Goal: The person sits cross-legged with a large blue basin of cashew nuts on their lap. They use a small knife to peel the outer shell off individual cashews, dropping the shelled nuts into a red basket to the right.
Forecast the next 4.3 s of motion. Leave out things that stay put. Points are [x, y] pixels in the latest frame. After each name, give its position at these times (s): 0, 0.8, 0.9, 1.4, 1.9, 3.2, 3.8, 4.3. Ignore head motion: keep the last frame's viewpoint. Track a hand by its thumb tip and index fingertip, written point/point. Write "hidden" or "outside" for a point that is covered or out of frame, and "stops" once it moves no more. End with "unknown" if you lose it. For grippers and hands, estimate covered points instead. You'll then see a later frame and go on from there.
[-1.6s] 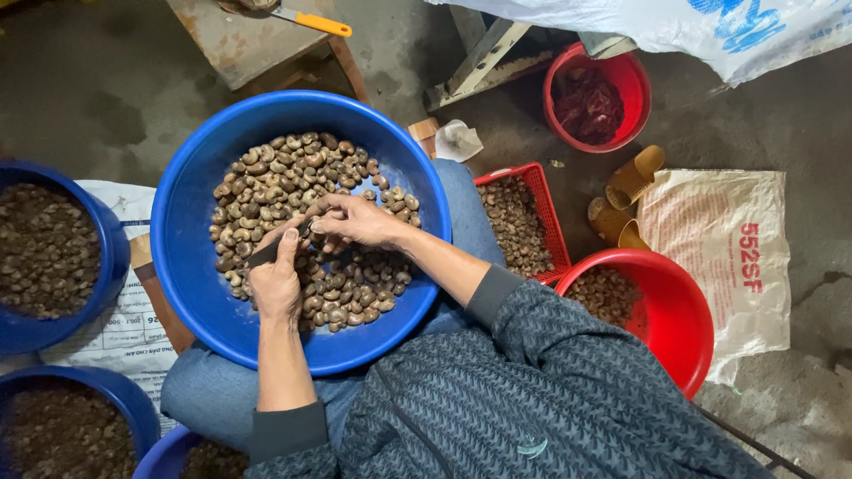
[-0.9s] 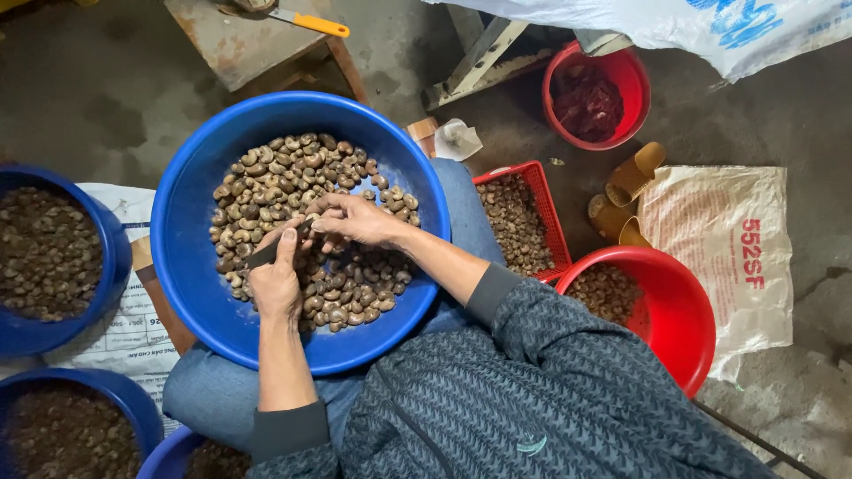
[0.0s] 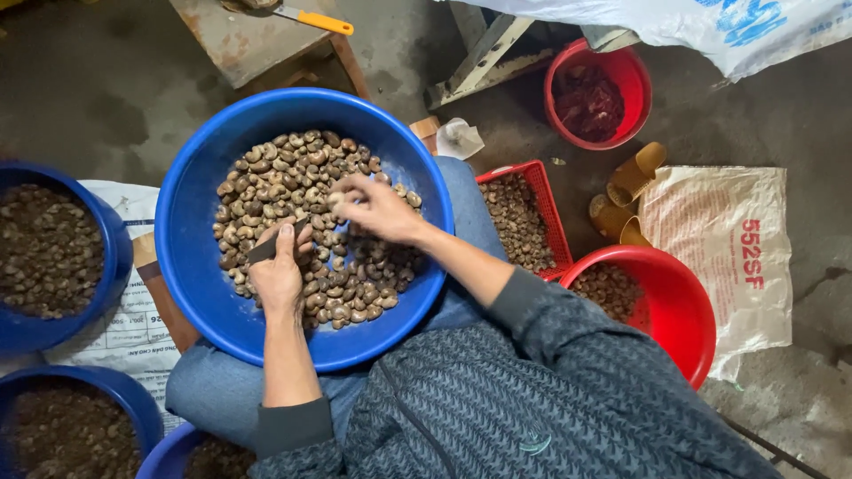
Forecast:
right hand: [338, 209]/[335, 187] [509, 178]/[515, 162] [480, 162]/[483, 140] [351, 267]/[346, 255] [343, 260]/[332, 257] [319, 227]/[317, 217] stops

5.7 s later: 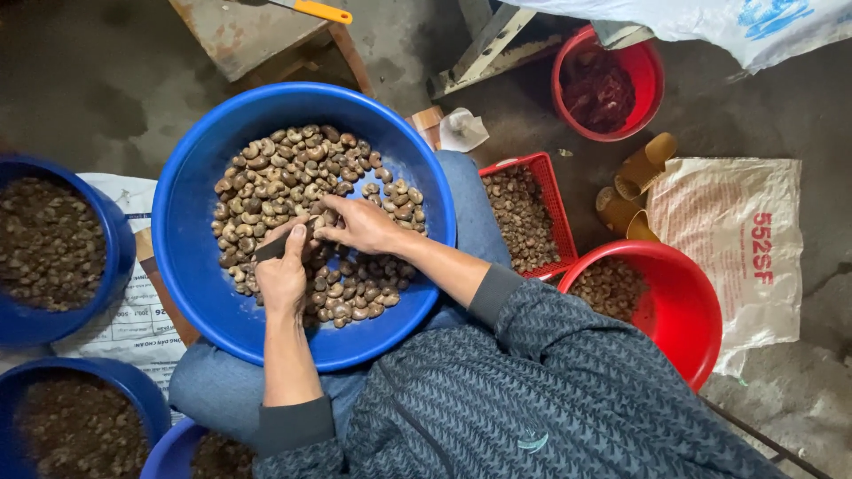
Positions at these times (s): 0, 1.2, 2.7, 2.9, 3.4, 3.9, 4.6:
right hand: [321, 236]/[321, 216] [320, 237]/[326, 221] [321, 211]/[321, 212] [320, 212]/[323, 211] [321, 212]/[322, 212] [326, 201]/[328, 199] [521, 195]/[518, 199]

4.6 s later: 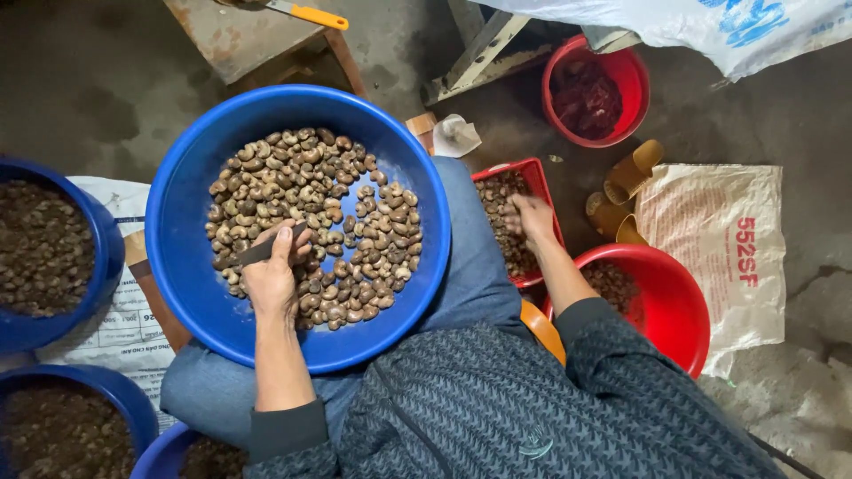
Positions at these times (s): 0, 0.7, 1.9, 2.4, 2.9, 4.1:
right hand: [514, 196]/[510, 200] [358, 211]/[352, 198] [314, 214]/[312, 208] [314, 221]/[309, 205] [313, 221]/[310, 206] [311, 230]/[307, 212]

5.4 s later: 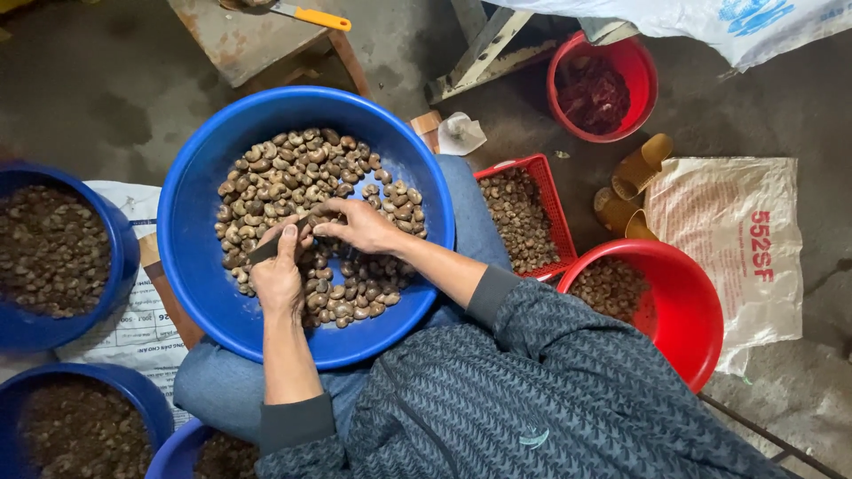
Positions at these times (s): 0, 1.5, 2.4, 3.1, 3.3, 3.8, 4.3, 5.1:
cashew nut: [311, 226] [311, 222] [340, 202] hidden hidden hidden hidden hidden
right hand: [317, 228]/[313, 211] [318, 215]/[309, 209] [350, 197]/[345, 180] [523, 199]/[529, 197] [497, 161]/[500, 148] [325, 262]/[314, 262] [326, 269]/[314, 266] [311, 240]/[323, 235]

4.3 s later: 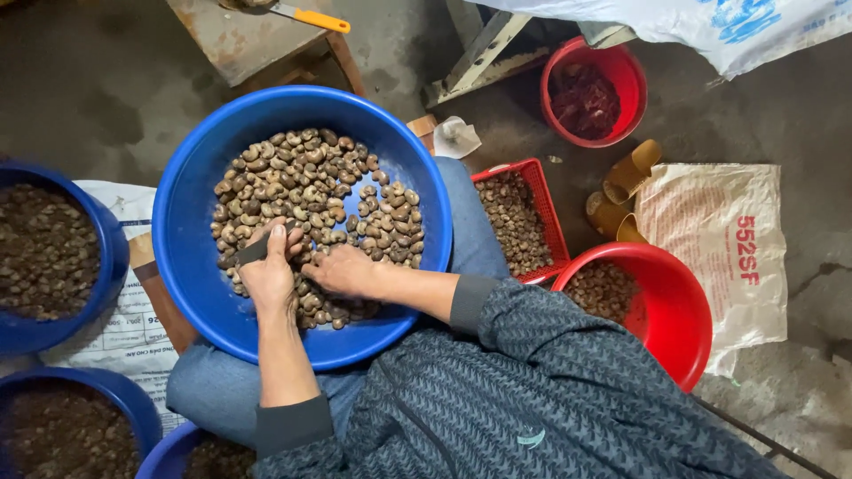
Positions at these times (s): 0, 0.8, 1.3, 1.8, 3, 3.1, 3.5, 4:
right hand: [321, 271]/[308, 268] [306, 242]/[318, 237] [305, 226]/[301, 215] stops

